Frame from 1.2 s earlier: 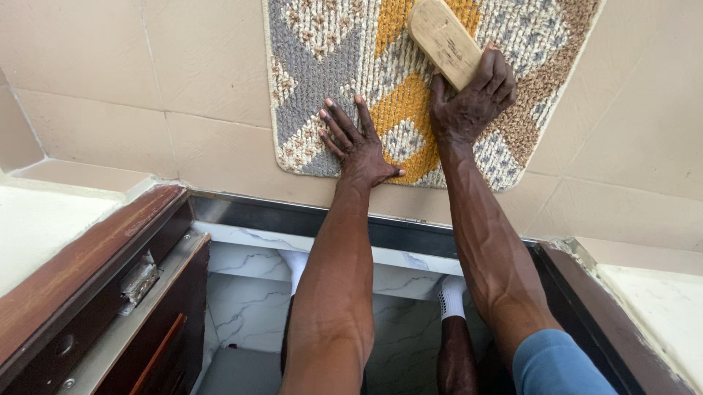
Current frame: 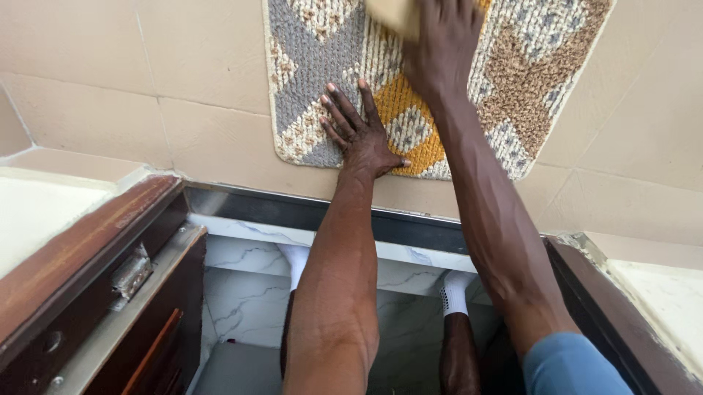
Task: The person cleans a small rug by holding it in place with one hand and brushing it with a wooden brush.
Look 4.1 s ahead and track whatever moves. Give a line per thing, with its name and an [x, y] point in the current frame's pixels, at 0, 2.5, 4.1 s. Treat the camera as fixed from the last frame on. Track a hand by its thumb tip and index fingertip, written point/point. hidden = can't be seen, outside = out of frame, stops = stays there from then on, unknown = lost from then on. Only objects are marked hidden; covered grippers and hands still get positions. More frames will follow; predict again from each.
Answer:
wooden scrub brush: [404, 13] [440, 55] [455, 95]
small patterned woven rug: [417, 79] [413, 96] [411, 118]
left hand: [410, 160]/[356, 82] [411, 162]/[356, 83] [375, 163]/[291, 125]
right hand: [411, 47]/outside [441, 85]/[450, 58] [445, 113]/[478, 97]

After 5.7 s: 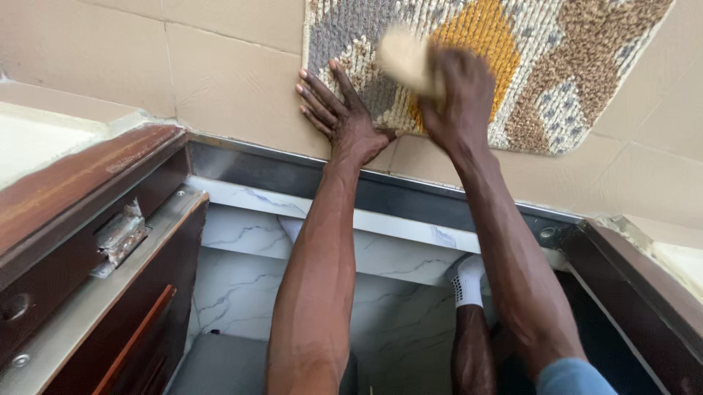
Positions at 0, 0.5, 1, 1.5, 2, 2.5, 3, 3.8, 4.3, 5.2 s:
wooden scrub brush: [415, 63] [414, 35] [415, 29] [381, 129] [348, 72] [337, 72] [362, 133] [484, 90] [411, 68] [412, 51]
small patterned woven rug: [467, 66] [469, 70] [469, 70] [459, 83] [449, 79] [443, 94] [443, 98] [438, 93] [440, 80] [410, 30]
left hand: [400, 132]/[325, 65] [392, 163]/[353, 117] [381, 172]/[354, 131] [378, 183]/[355, 135] [375, 173]/[353, 132] [373, 175]/[349, 133] [371, 176]/[355, 140] [349, 115]/[331, 104] [364, 51]/[321, 11] [393, 92]/outside
right hand: [427, 90]/[433, 55] [424, 59]/[438, 17] [425, 56]/[440, 12] [387, 147]/[398, 114] [363, 111]/[366, 63] [366, 101]/[352, 58] [389, 152]/[376, 99] [456, 113]/[508, 90] [394, 81]/[442, 42] [394, 86]/[432, 35]

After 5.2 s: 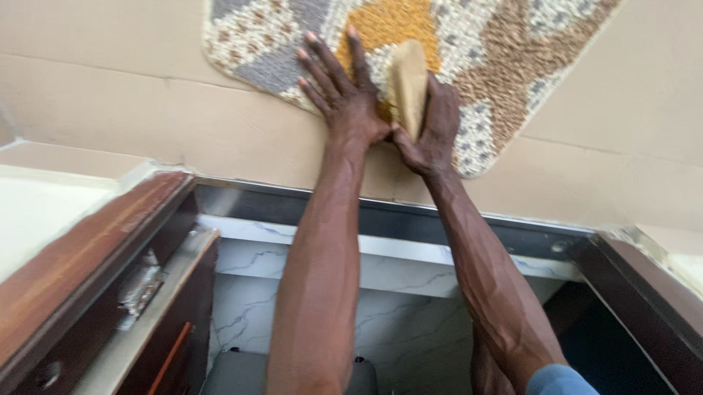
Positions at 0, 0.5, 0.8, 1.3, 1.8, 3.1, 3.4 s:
wooden scrub brush: [409, 88] [405, 73] [406, 81] [408, 93] outside outside outside
small patterned woven rug: [406, 64] [412, 51] [405, 48] [404, 28] [401, 33] outside outside
left hand: [394, 120]/[342, 33] [406, 119]/[345, 24] [407, 130]/[343, 28] [412, 124]/[339, 20] [404, 124]/[340, 19] [438, 114]/[371, 26] [452, 125]/[384, 30]
right hand: [393, 121]/[427, 72] [403, 103]/[435, 62] unknown

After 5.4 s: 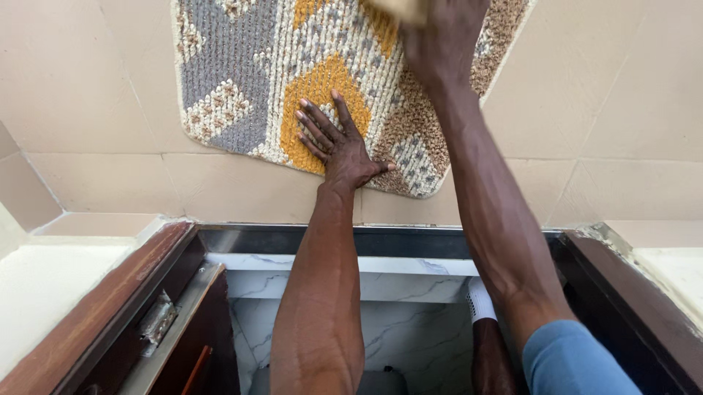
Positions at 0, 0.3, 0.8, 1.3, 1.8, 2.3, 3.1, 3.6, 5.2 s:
wooden scrub brush: [404, 8] [385, 115] [400, 79] [422, 79] [447, 78] [468, 52] [464, 33] [464, 34] [443, 76]
small patterned woven rug: [341, 86] [341, 81] [339, 90] [334, 97] [339, 96] [339, 100] [343, 80] [344, 73] [353, 57]
left hand: [397, 168]/[330, 95] [399, 167]/[329, 95] [401, 168]/[333, 94] [399, 169]/[332, 93] [401, 166]/[334, 92] [400, 166]/[332, 94] [400, 165]/[331, 94] [439, 144]/[390, 56] [448, 145]/[401, 55]
right hand: [406, 21]/outside [397, 118]/[402, 86] [408, 91]/[419, 57] unknown

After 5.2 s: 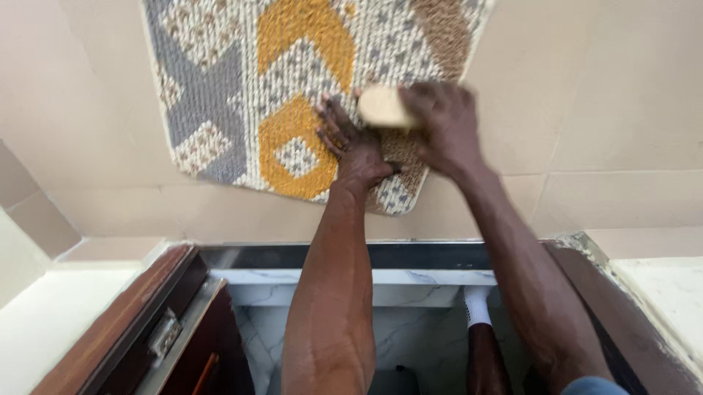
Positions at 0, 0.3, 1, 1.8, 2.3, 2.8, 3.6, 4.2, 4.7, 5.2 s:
wooden scrub brush: [395, 106] [423, 22] [405, 40] [405, 75] [408, 73] [405, 69] [411, 72] [413, 92] [383, 167] [350, 99]
small patterned woven rug: [310, 97] [307, 103] [302, 109] [302, 106] [301, 110] [297, 119] [303, 124] [305, 133] [304, 134] [300, 137]
left hand: [412, 168]/[354, 90] [409, 167]/[352, 87] [410, 167]/[350, 87] [401, 166]/[349, 88] [395, 163]/[351, 88] [410, 163]/[350, 101] [374, 197]/[304, 139] [374, 196]/[307, 137] [373, 197]/[304, 138] [367, 195]/[304, 137]
right hand: [420, 111]/[406, 83] [433, 26]/[429, 1] [422, 55]/[425, 23] [409, 95]/[430, 71] [408, 100]/[433, 71] [407, 100]/[432, 67] [412, 100]/[433, 69] [415, 105]/[430, 76] [393, 173]/[398, 150] [371, 122]/[368, 96]

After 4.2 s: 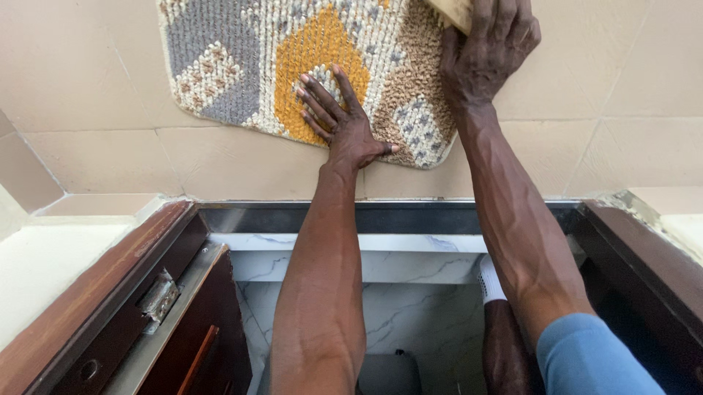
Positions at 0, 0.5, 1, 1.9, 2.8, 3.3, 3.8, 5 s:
wooden scrub brush: [457, 13] [417, 104] [386, 20] [386, 102] [428, 53] [395, 104] hidden [399, 130]
small patterned woven rug: [327, 68] [327, 67] [322, 72] [318, 62] [322, 63] [320, 66] [317, 73] [317, 91]
right hand: [455, 33]/outside [426, 112]/[437, 80] [405, 51]/[409, 13] [408, 117]/[408, 79] [431, 84]/[449, 44] [420, 119]/[419, 82] unknown

